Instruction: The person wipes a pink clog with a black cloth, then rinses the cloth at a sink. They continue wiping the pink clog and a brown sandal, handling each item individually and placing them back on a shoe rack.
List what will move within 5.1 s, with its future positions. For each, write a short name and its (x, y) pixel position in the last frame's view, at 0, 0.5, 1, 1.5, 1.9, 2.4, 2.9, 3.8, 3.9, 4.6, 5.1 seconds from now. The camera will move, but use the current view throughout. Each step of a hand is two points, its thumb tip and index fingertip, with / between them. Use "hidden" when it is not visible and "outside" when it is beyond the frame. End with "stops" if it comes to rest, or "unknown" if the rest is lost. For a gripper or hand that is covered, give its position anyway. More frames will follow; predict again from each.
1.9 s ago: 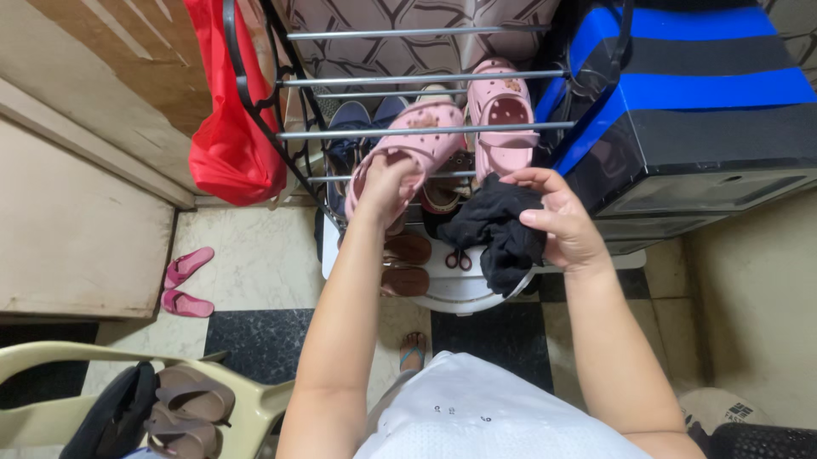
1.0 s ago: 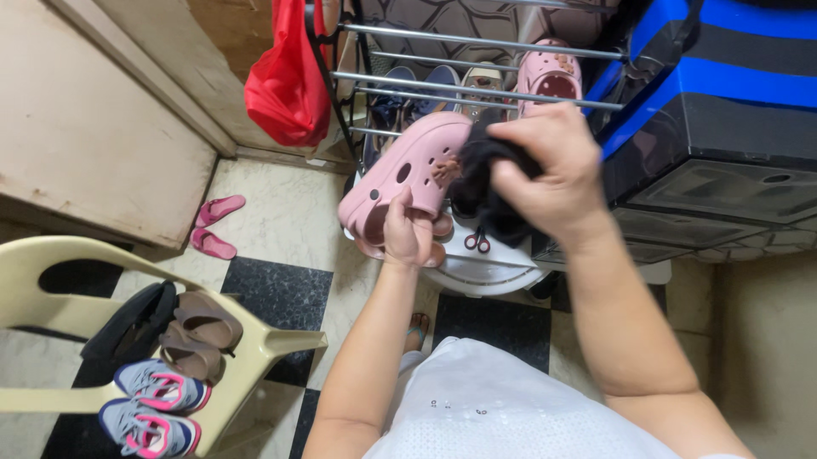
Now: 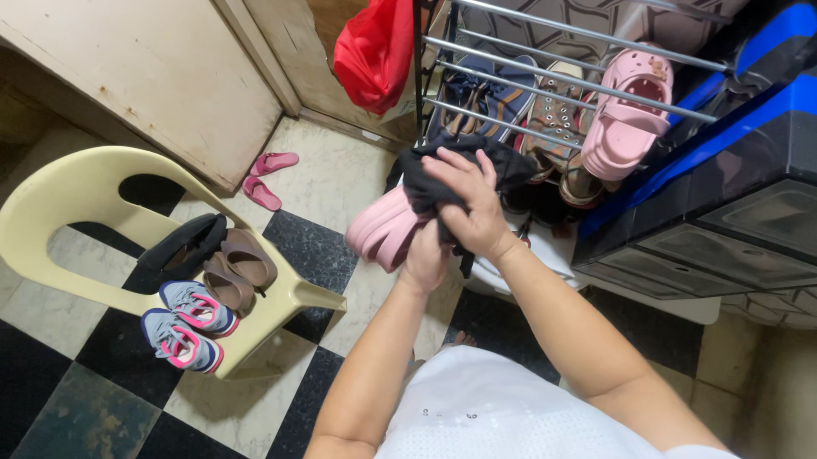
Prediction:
pink clog: (398, 217) (387, 215) (363, 206) (370, 210) (360, 225) (371, 215) (366, 200) (328, 186) (335, 188) (351, 199) (376, 212)
black cloth: (440, 185) (415, 179) (479, 176) (446, 184) (446, 154) (393, 137) (431, 136) (393, 246) (374, 187) (355, 134) (375, 133)
left hand: (450, 227)/(463, 224) (441, 235)/(444, 222) (386, 233)/(384, 206) (397, 232)/(399, 210) (377, 199)/(395, 181) (381, 225)/(387, 193) (364, 225)/(365, 194) (294, 204)/(311, 178) (299, 202)/(321, 175) (329, 208)/(348, 185) (353, 210)/(364, 191)
right hand: (451, 212)/(434, 177) (437, 194)/(418, 168) (485, 171)/(467, 156) (458, 174)/(436, 156) (397, 188)/(374, 162) (423, 173)/(400, 143) (452, 146)/(440, 113) (399, 234)/(374, 216) (395, 209)/(369, 182) (388, 179)/(364, 157) (405, 144)/(389, 115)

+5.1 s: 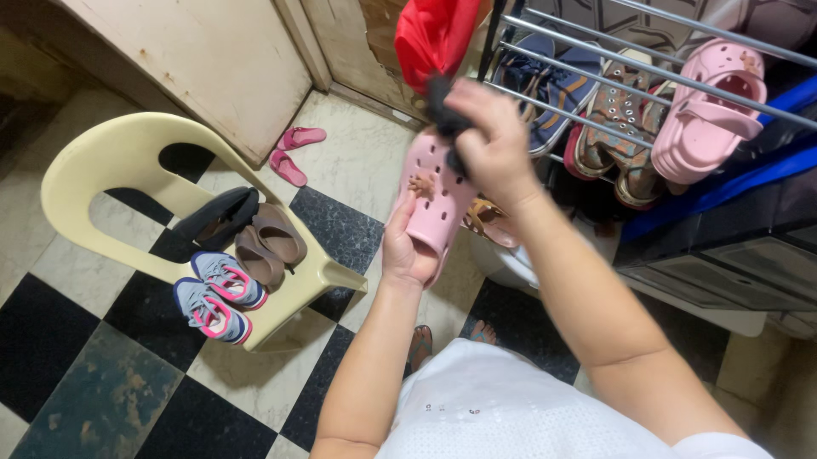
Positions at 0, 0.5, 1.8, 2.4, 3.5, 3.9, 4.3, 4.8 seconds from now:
pink clog: (431, 198) (378, 181) (476, 170) (583, 71) hidden hidden hidden hidden
black cloth: (446, 115) (469, 178) (571, 209) (645, 229) outside outside outside outside
left hand: (409, 194)/(418, 175) (342, 190)/(355, 164) (475, 173)/(479, 157) (587, 83)/(587, 74) outside outside outside outside
right hand: (476, 129)/(464, 96) (485, 174)/(480, 137) (629, 196)/(614, 164) (713, 206)/(695, 163) outside outside outside outside

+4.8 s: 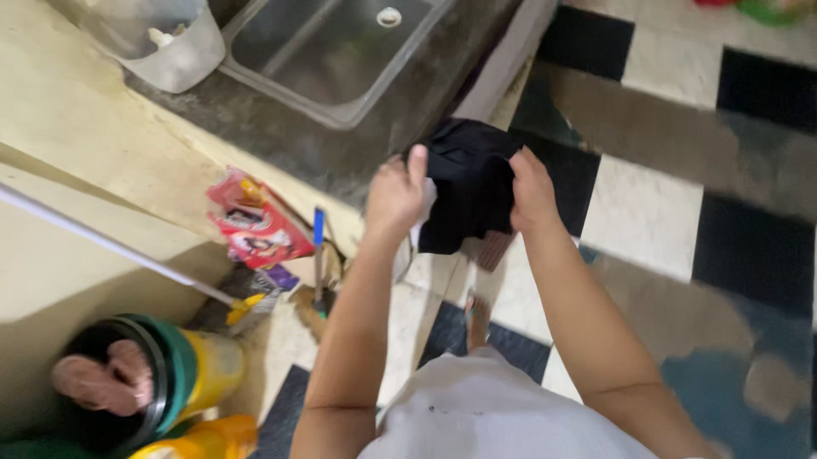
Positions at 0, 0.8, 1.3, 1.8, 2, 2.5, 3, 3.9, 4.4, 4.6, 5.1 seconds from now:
black cloth: (465, 181) outside outside (342, 0) (351, 6) outside outside outside (353, 3) (354, 11) (355, 14)
left hand: (418, 151)/(407, 169) outside outside outside outside outside outside outside outside outside outside
right hand: (507, 154)/(495, 145) outside outside outside outside outside outside outside outside outside outside

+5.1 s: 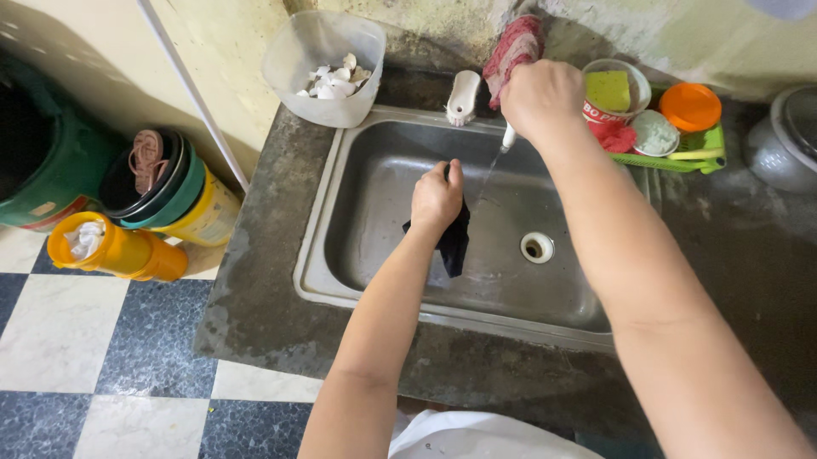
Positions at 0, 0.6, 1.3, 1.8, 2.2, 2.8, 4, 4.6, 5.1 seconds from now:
black cloth: (452, 237) (427, 250) (465, 205) (451, 216) (456, 221) (462, 186) (470, 188) (463, 208) (438, 217)
left hand: (456, 162)/(449, 166) (437, 184)/(431, 195) (483, 239)/(450, 176) (488, 216)/(477, 201) (478, 233)/(463, 222) (481, 214)/(465, 195) (452, 219)/(456, 199) (510, 146)/(491, 182) (493, 200)/(488, 208)
right hand: (511, 85)/(523, 91) (483, 179)/(510, 148) (451, 164)/(449, 158) (423, 190)/(426, 195) (437, 177)/(446, 197) (446, 180)/(444, 170) (516, 116)/(518, 138) (410, 274)/(426, 271) (420, 267)/(426, 266)

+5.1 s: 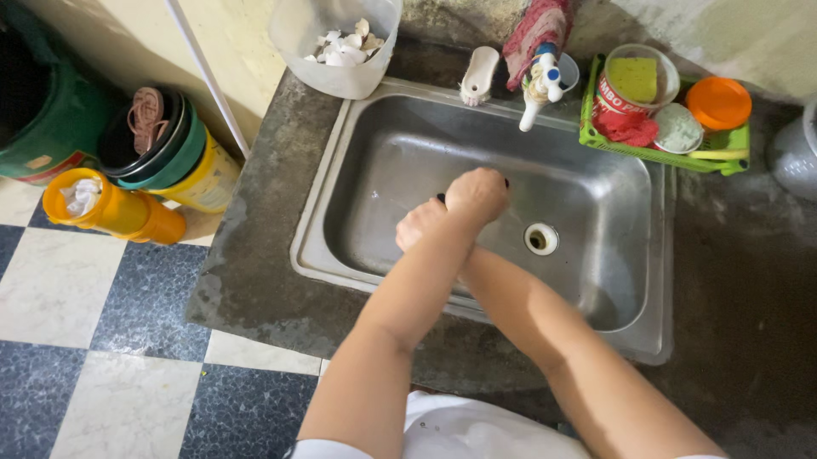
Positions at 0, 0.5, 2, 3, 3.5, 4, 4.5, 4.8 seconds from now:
black cloth: (443, 199) (430, 192) outside outside outside outside outside outside
left hand: (502, 185)/(495, 193) (420, 144)/(427, 145) outside outside outside outside outside outside
right hand: (420, 249)/(427, 249) (426, 157)/(439, 174) outside outside outside outside outside outside

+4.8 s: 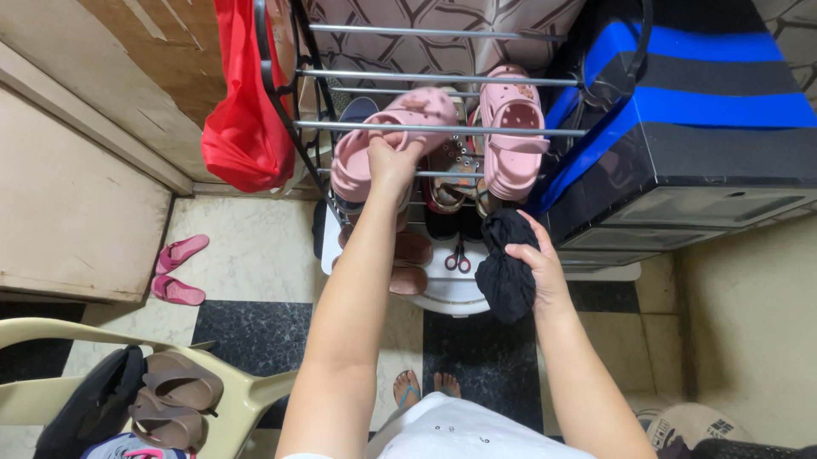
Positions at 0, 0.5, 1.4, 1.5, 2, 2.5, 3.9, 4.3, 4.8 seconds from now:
pink clog: (393, 138) (405, 180) (370, 256) (366, 245) (366, 276) (370, 275) (333, 263) (356, 286) (355, 288)
black cloth: (507, 265) (480, 254) (458, 227) (454, 232) (431, 301) (432, 250) (471, 239) (384, 299) (402, 274)
left hand: (420, 143)/(393, 126) (417, 178)/(411, 181) (403, 284)/(405, 262) (401, 280)/(410, 269) (406, 290)/(411, 272) (403, 295)/(402, 270) (346, 308)/(329, 268) (362, 282)/(373, 253) (379, 289)/(378, 276)
right hand: (511, 249)/(515, 212) (488, 235)/(488, 207) (462, 237)/(448, 216) (454, 240)/(443, 215) (423, 265)/(398, 246) (434, 246)/(414, 224) (477, 221)/(474, 182) (386, 292)/(367, 269) (398, 276)/(388, 257)

